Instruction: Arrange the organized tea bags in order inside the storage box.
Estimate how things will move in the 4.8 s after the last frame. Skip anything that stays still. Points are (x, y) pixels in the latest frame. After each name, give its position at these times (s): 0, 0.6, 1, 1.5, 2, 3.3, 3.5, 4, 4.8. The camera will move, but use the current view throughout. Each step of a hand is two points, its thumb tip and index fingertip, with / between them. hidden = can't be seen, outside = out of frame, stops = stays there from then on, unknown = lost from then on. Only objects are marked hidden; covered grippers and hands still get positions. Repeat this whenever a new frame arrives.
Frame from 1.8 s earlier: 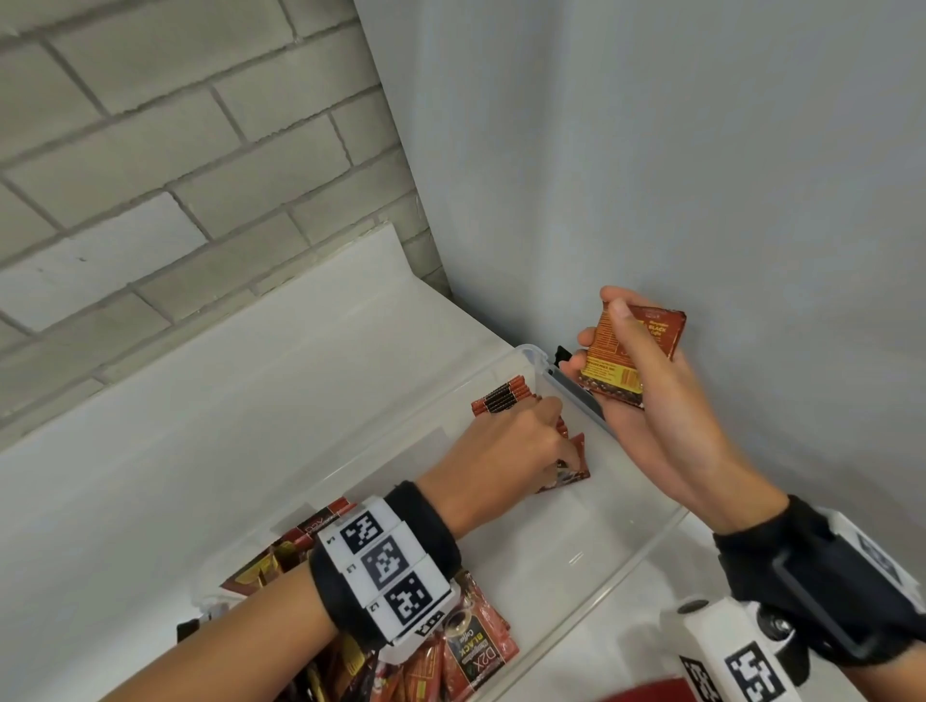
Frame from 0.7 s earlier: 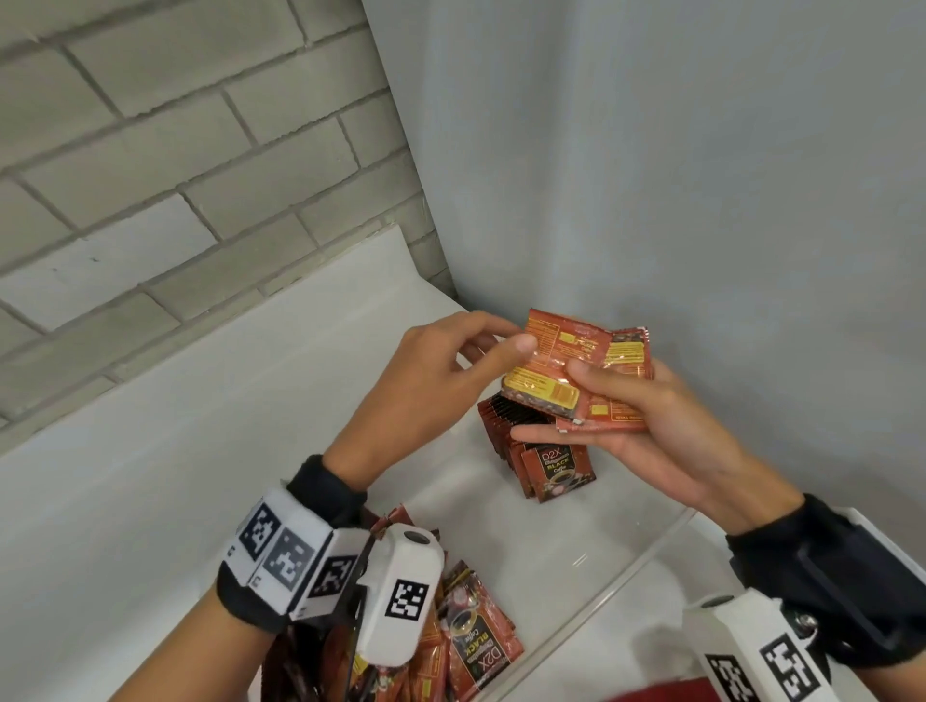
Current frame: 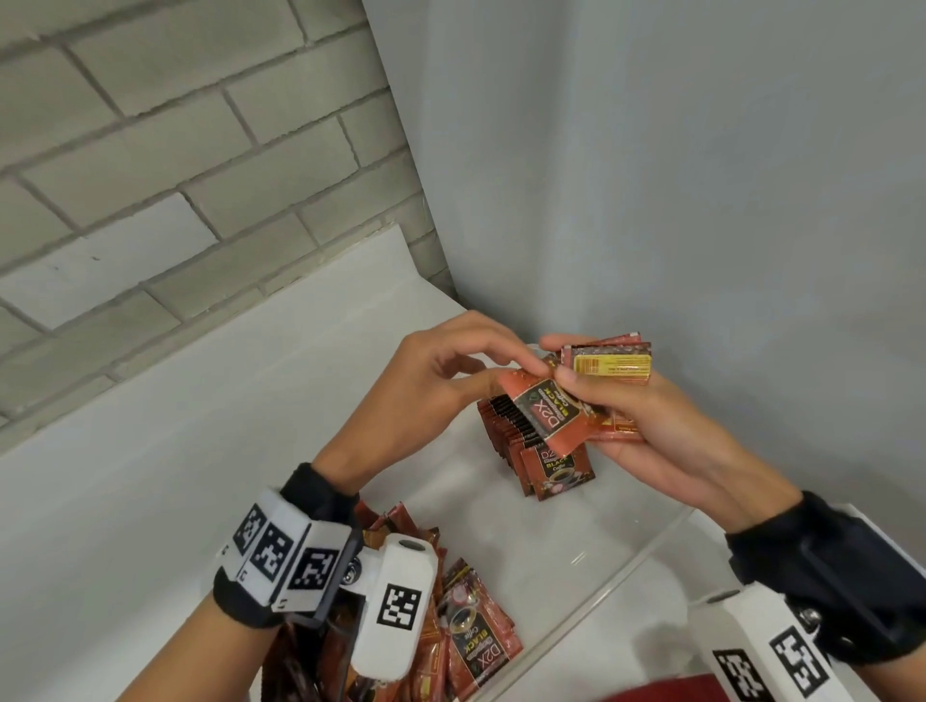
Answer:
first bunch of red-orange sachets: (611, 379) (620, 374) (645, 363) (641, 366) (625, 367) (610, 373) (603, 373) (614, 369) (636, 354)
red D2X sachet: (550, 410) (541, 382) (563, 497) (574, 463) (582, 460) (563, 472) (563, 472) (563, 472) hidden
red D2X sachet: hidden hidden hidden hidden hidden (551, 395) (541, 429) (528, 382) (572, 469)
left hand: (531, 370)/(544, 359) (513, 373)/(525, 362) (548, 480)/(569, 476) (559, 462)/(573, 466) (593, 466)/(582, 471) (530, 376)/(538, 330) (539, 409)/(556, 303) (512, 403)/(508, 295) (551, 474)/(571, 468)
right hand: (563, 370)/(537, 339) (561, 374)/(550, 321) (610, 318)/(604, 297) (608, 319)/(599, 305) (623, 330)/(609, 300) (562, 362)/(536, 330) (576, 354)/(532, 342) (559, 376)/(550, 329) (587, 331)/(583, 301)

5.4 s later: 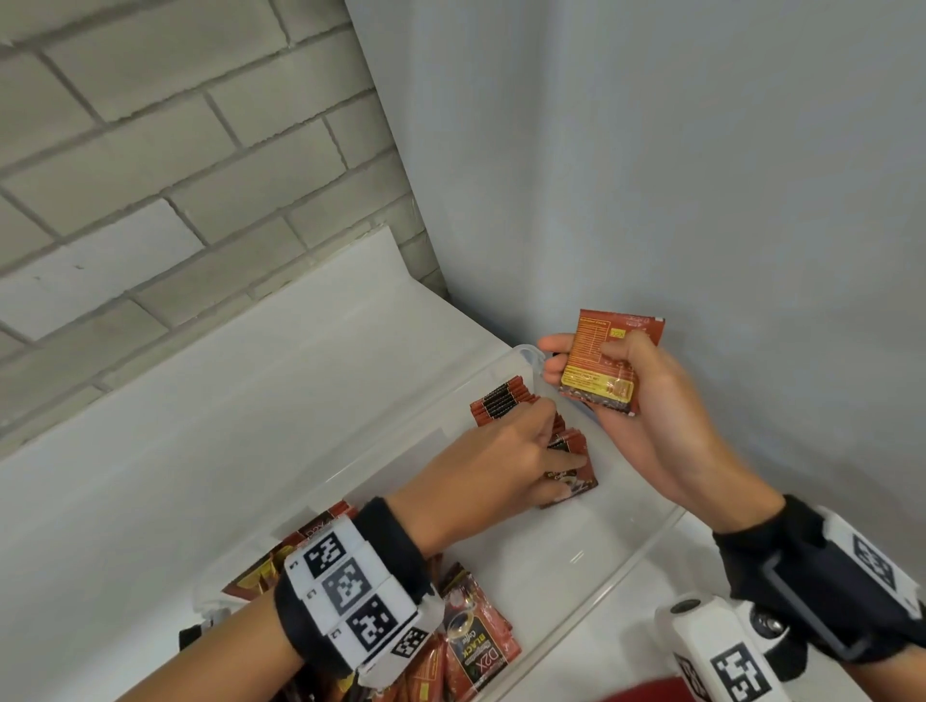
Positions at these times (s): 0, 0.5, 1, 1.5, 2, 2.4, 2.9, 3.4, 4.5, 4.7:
first bunch of red-orange sachets: (611, 359) (606, 361) (586, 352) (529, 393) (484, 434) (497, 422) (556, 476) hidden (553, 479) (551, 480)
row of upright red sachets: (509, 405) (509, 405) (509, 405) (509, 405) (509, 405) (509, 405) (511, 441) (497, 430) (515, 443) (513, 444)
left hand: (565, 496)/(575, 462) (571, 561)/(586, 496) (546, 481)/(566, 472) (494, 397)/(514, 376) (482, 397)/(503, 366) (495, 436)/(475, 347) (479, 461)/(475, 417) (485, 486)/(507, 455) (452, 477)/(483, 415) (509, 528)/(538, 483)
right hand: (603, 344)/(557, 337) (597, 345)/(556, 339) (569, 348)/(549, 332) (556, 404)/(509, 372) (513, 396)/(490, 367) (533, 410)/(535, 370) (609, 507)/(585, 487) (564, 472)/(528, 467) (561, 492)/(544, 481) (562, 489)/(537, 472)

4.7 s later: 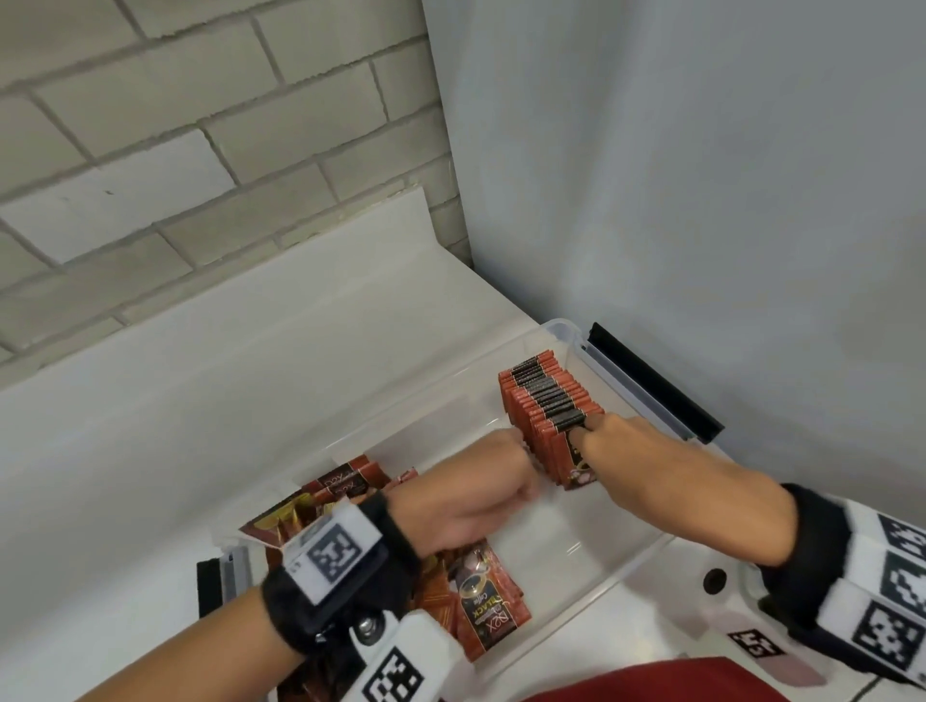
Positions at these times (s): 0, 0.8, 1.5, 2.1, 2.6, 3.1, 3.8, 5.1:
row of upright red sachets: (548, 414) (549, 418) (498, 390) stops
small stack of red D2X sachets: (486, 601) (486, 601) (487, 616) (474, 438) hidden hidden hidden hidden
second bunch of red-orange sachets: hidden hidden (412, 551) (380, 445) (375, 306) (382, 305) (389, 301) (409, 306)
left hand: (531, 498)/(566, 457) (525, 495)/(554, 481) (410, 539)/(458, 492) (386, 431)/(401, 419) (370, 277)/(348, 222) (351, 269)/(409, 280) (386, 306)/(396, 281) (370, 284)/(414, 285)
right hand: (585, 466)/(559, 448) (582, 456)/(581, 449) (475, 610)/(468, 547) (461, 436)/(452, 423) (362, 298)/(362, 274) (362, 280)/(373, 262) (403, 289)/(419, 273) (382, 311)/(385, 280)

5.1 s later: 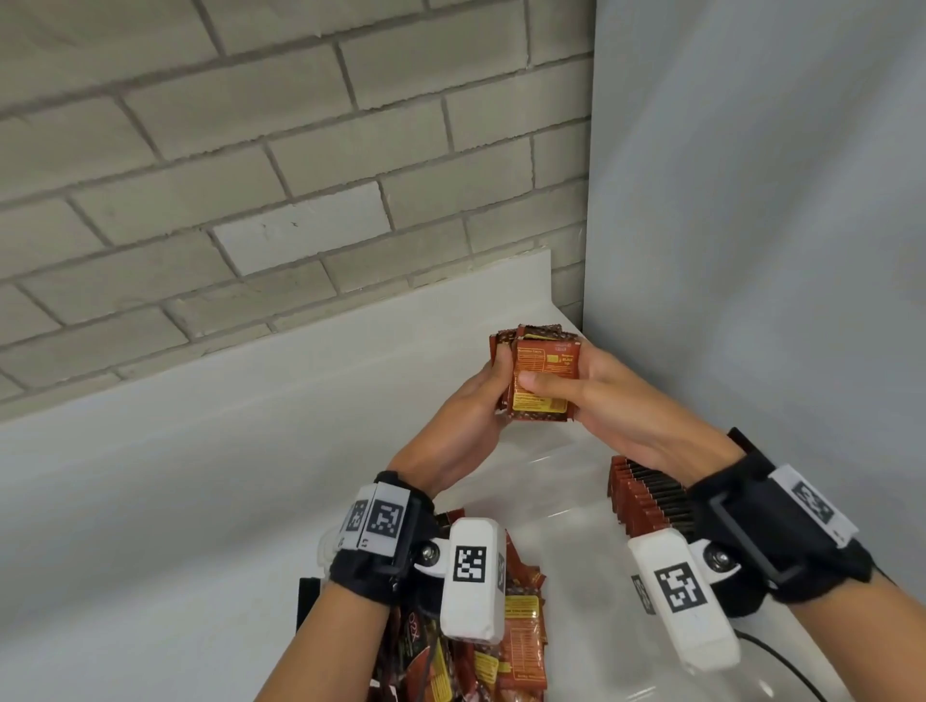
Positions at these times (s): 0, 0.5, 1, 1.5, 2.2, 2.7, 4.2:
second bunch of red-orange sachets: (538, 373) (564, 374) (614, 381) (765, 493) (831, 518) (846, 505) (864, 478)
red D2X sachet: hidden hidden hidden hidden (872, 552) (823, 504) (774, 615)
left hand: (509, 348)/(543, 352) (587, 437)/(559, 285) (636, 438)/(630, 319) (796, 553)/(816, 441) (679, 431)/(732, 407) (711, 453)/(708, 443) (718, 589)/(737, 586)
right hand: (515, 376)/(517, 343) (525, 376)/(518, 359) (593, 362)/(552, 364) (754, 456)/(689, 449) (822, 550)/(738, 478) (890, 491)/(738, 451) (809, 444)/(804, 433)

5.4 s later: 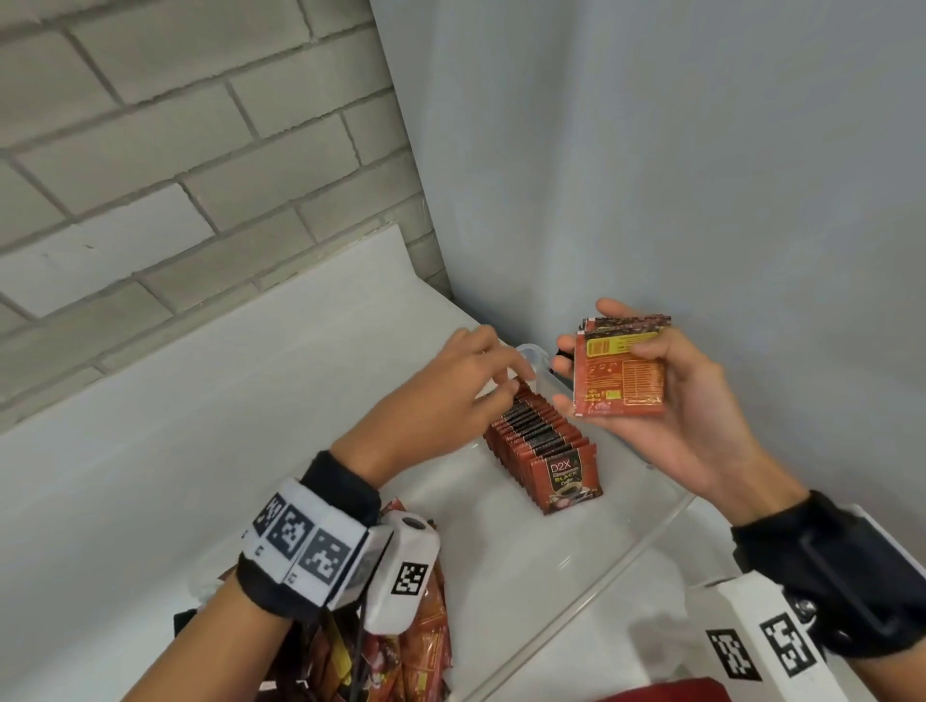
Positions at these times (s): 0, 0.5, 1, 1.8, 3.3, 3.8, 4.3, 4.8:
second bunch of red-orange sachets: (621, 366) (614, 368) (609, 372) (623, 359) (615, 363) (629, 366) (608, 376) (610, 386)
red D2X sachet: hidden (556, 355) (550, 383) (557, 435) (587, 477) (572, 483) stops
red D2X sachet: hidden hidden hidden hidden hidden (576, 342) (540, 374) (551, 403)
left hand: (518, 378)/(536, 376) (546, 351)/(539, 318) (535, 396)/(540, 389) (521, 434)/(552, 418) (588, 500)/(615, 477) (551, 375)/(520, 374) (533, 371)/(531, 363) (517, 368)/(531, 363)
right hand: (627, 344)/(591, 302) (587, 343)/(554, 326) (571, 360)/(554, 318) (593, 334)/(577, 302) (608, 347)/(571, 316) (585, 350)/(558, 334) (667, 319)/(562, 323) (555, 387)/(524, 362)

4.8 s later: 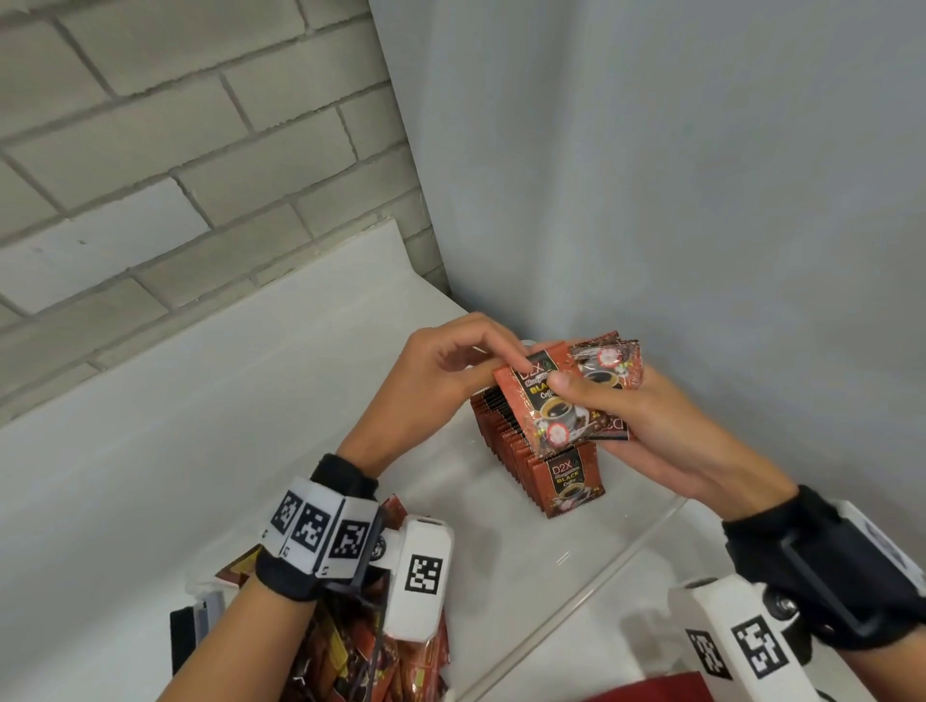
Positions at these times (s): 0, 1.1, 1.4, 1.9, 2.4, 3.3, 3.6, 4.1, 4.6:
second bunch of red-orange sachets: (608, 382) (653, 358) (650, 361) (644, 362) (624, 375) (617, 366) (612, 373) (633, 358) (634, 358)
red D2X sachet: (548, 400) (574, 464) (586, 516) (579, 480) (594, 472) (574, 483) (574, 483) hidden hidden
red D2X sachet: hidden hidden hidden hidden hidden (545, 359) (533, 364) (601, 511) (590, 501)
left hand: (515, 365)/(529, 360) (558, 465)/(590, 446) (574, 529)/(597, 524) (552, 475)/(575, 470) (597, 491)/(582, 488) (522, 373)/(511, 388) (504, 365)/(513, 306) (571, 511)/(608, 512) (573, 495)/(582, 500)
right hand: (553, 383)/(521, 358) (634, 348)/(608, 303) (628, 332)/(604, 303) (626, 329)/(599, 305) (627, 326)/(595, 294) (580, 350)/(556, 328) (568, 365)/(550, 324) (624, 318)/(592, 300) (624, 317)/(591, 299)

